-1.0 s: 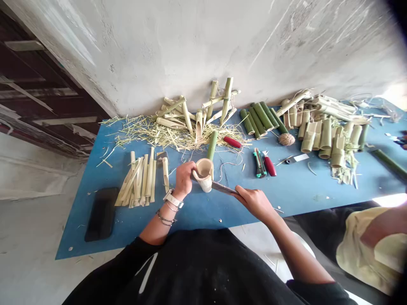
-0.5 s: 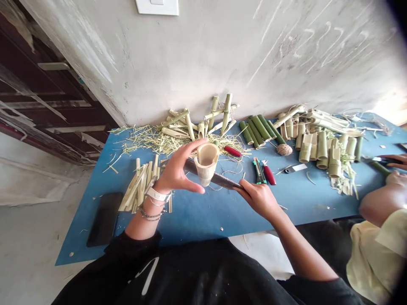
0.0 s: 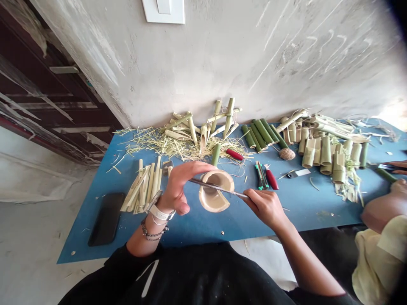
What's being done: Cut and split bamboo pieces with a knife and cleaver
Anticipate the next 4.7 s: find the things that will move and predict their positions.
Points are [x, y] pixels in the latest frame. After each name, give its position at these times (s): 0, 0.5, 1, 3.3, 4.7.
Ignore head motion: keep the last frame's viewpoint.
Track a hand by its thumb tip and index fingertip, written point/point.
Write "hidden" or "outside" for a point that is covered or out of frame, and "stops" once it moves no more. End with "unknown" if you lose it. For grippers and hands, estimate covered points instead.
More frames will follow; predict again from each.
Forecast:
steel cleaver: [218, 187] [205, 193] [218, 180] [286, 199] [286, 199]
pale peeled bamboo piece: [215, 191] [191, 190] [204, 163] [195, 200] [103, 279]
left hand: [182, 218]/[218, 173] [193, 175]/[200, 177] [183, 176]/[189, 176] [205, 204]/[204, 191] [91, 266]/[107, 253]
right hand: [243, 197]/[248, 201] [225, 196]/[230, 196] [238, 192]/[243, 197] unknown

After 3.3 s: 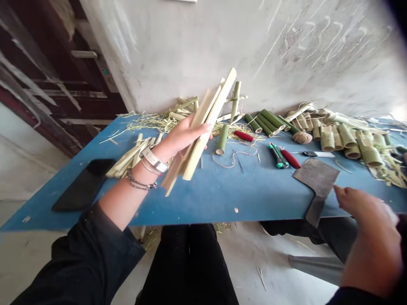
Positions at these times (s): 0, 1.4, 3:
pale peeled bamboo piece: [200, 132] [49, 241] hidden
left hand: [214, 129]/[212, 125] [36, 203]/[68, 199] unknown

